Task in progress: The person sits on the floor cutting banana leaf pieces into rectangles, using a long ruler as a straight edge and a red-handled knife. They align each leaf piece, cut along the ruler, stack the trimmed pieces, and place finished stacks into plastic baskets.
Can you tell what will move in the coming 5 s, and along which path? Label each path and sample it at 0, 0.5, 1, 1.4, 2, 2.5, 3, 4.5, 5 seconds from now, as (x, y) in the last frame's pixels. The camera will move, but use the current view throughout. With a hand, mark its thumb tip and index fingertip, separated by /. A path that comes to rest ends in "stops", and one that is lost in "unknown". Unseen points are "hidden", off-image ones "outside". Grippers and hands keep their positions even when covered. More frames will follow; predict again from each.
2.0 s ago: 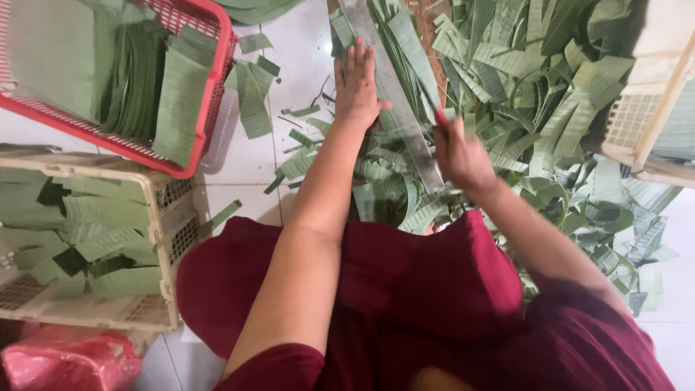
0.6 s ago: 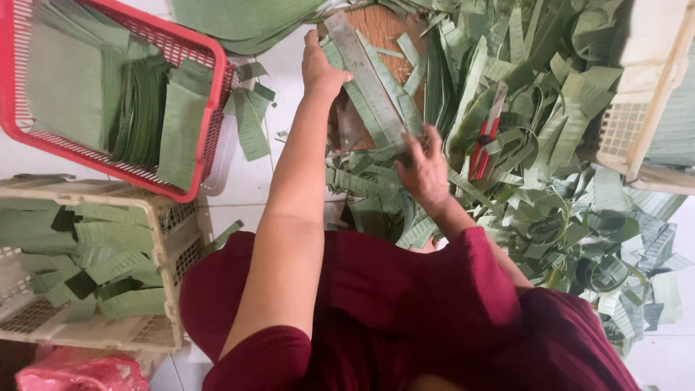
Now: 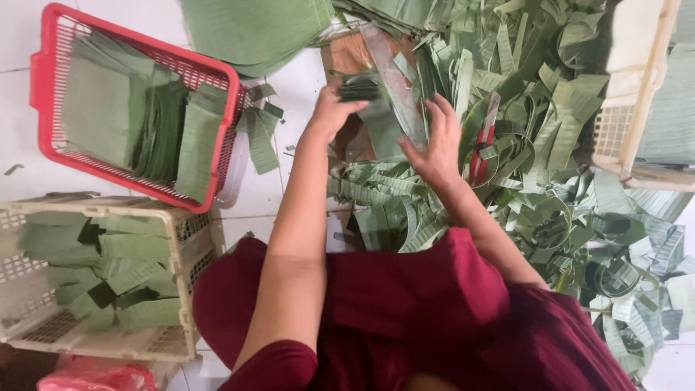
bundle of narrow banana leaf strips: (375, 114) (380, 83) (199, 211) (109, 275) hidden hidden hidden hidden hidden
left hand: (368, 101)/(363, 78) (363, 22)/outside unknown
right hand: (401, 141)/(428, 103) (364, 81)/(400, 12) (338, 206)/(321, 194) (392, 133)/(391, 112) (410, 187)/(412, 163) (485, 214)/(488, 223) (469, 4)/outside outside outside

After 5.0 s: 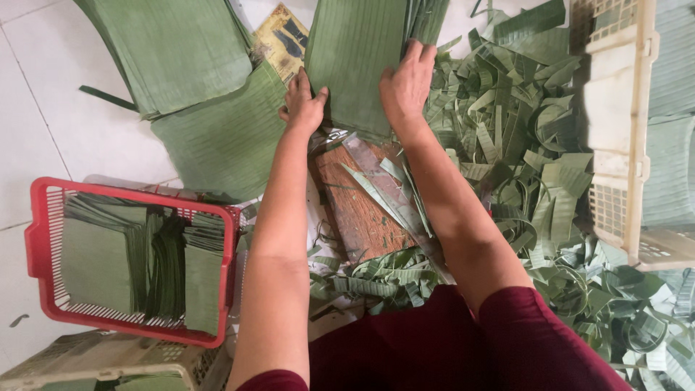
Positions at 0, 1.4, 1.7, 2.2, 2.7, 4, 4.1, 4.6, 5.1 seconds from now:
stack of wide banana leaf sheets: (361, 54) (380, 189) (394, 187) (373, 209) (362, 212) (359, 212) (358, 205) stops
left hand: (331, 87)/(299, 57) (346, 223)/(338, 198) (361, 216)/(352, 199) (341, 202)/(325, 187) (333, 202)/(315, 181) (339, 181)/(328, 150) (342, 181)/(330, 146) (355, 168)/(350, 139) (351, 180)/(355, 145)
right hand: (389, 62)/(412, 23) (414, 231)/(426, 194) (403, 214)/(408, 197) (396, 214)/(424, 187) (390, 208)/(406, 191) (418, 237)/(417, 235) (402, 230)/(406, 229) (398, 214)/(400, 211) (400, 227)/(400, 233)

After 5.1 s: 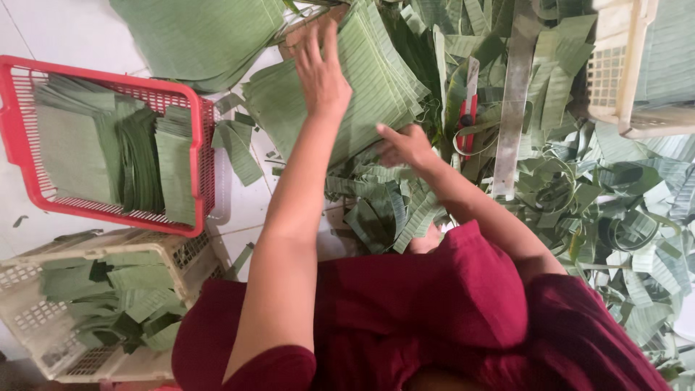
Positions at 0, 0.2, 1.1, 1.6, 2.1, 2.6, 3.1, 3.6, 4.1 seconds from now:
red-handled knife: (469, 111) (469, 111) (469, 111) (469, 111) (474, 100) (523, 94) (449, 112) (420, 135) (419, 134)
long metal ruler: (515, 103) (515, 103) (372, 95) (375, 100) (377, 107) (379, 110) (379, 112) (375, 96) (377, 103)
stack of wide banana leaf sheets: (337, 96) (331, 93) (320, 109) (299, 121) stops
left hand: (332, 75)/(334, 28) (357, 110)/(355, 76) (371, 115)/(349, 64) (384, 122)/(362, 62) (387, 123)/(358, 59) (387, 123)/(357, 58) (387, 123)/(359, 59) (290, 112)/(255, 118) (382, 110)/(355, 56)
right hand: (383, 126)/(385, 137) (460, 132)/(473, 129) (405, 143)/(406, 139) (424, 140)/(434, 142) (463, 130)/(481, 117) (503, 115)/(521, 108) (431, 135)/(447, 128) (413, 153)/(429, 143) (413, 155)/(430, 148)

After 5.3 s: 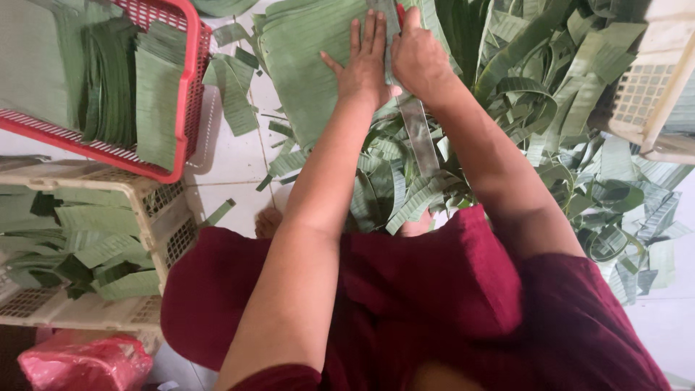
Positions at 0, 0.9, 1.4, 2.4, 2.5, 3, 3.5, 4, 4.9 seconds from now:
red-handled knife: (400, 13) (437, 140) (405, 13) (430, 116) (434, 128) (396, 25) outside (421, 77) (446, 172)
long metal ruler: (405, 87) (405, 83) (406, 90) (404, 76) (403, 75) (406, 98) (406, 96) (402, 75) (397, 63)
left hand: (395, 92)/(380, 13) (395, 91)/(379, 11) (396, 91)/(379, 13) (396, 92)/(380, 16) (396, 93)/(380, 16) (385, 78)/(381, 12) (391, 92)/(382, 16) (386, 85)/(380, 11) (396, 90)/(378, 14)
right hand: (395, 37)/(412, 20) (434, 156)/(446, 142) (397, 33)/(415, 19) (428, 142)/(442, 130) (430, 151)/(445, 142) (393, 47)/(405, 34) (392, 16)/(408, 5) (422, 102)/(431, 85) (409, 41)/outside

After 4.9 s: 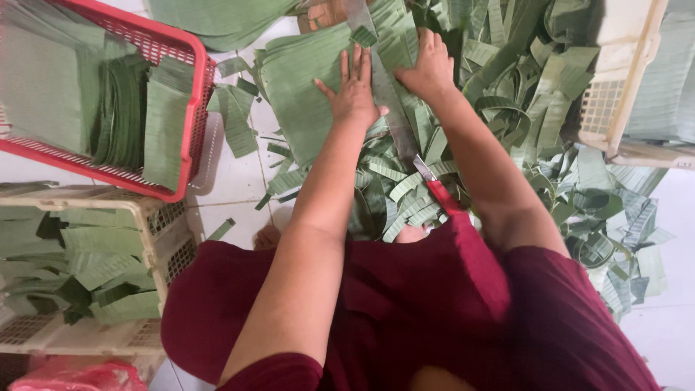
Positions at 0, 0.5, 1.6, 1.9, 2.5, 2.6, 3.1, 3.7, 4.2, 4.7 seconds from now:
red-handled knife: (437, 187) (437, 187) (429, 182) (447, 173) (403, 51) (404, 48) (382, 37) (429, 180) (419, 189) (419, 189)
right hand: (394, 69)/(419, 26) (386, 59)/(414, 22) (429, 191)/(437, 175) (438, 183)/(448, 174) (397, 57)/(408, 40) (391, 59)/(413, 32) (394, 66)/(399, 46) (433, 168)/(442, 160) (389, 72)/(418, 24) (381, 62)/(406, 15)

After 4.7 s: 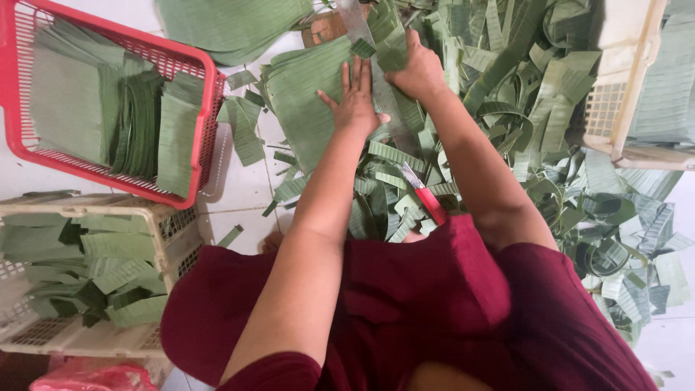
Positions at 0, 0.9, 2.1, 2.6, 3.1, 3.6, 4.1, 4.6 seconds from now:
bundle of long banana leaf strips: (400, 60) (413, 47) (434, 61) (432, 48) (398, 89) (350, 93) (293, 120) (304, 114)
left hand: (386, 122)/(365, 59) (385, 121)/(364, 61) (388, 121)/(366, 59) (405, 84)/(380, 54) (384, 70)/(394, 55) (327, 72)/(354, 56) (277, 77)/(310, 63) (277, 75)/(308, 65)
right hand: (383, 71)/(407, 26) (422, 64)/(441, 18) (434, 72)/(441, 42) (411, 64)/(442, 4) (397, 45)/(436, 6) (445, 57)/(442, 39) (286, 115)/(287, 60) (311, 83)/(299, 44)

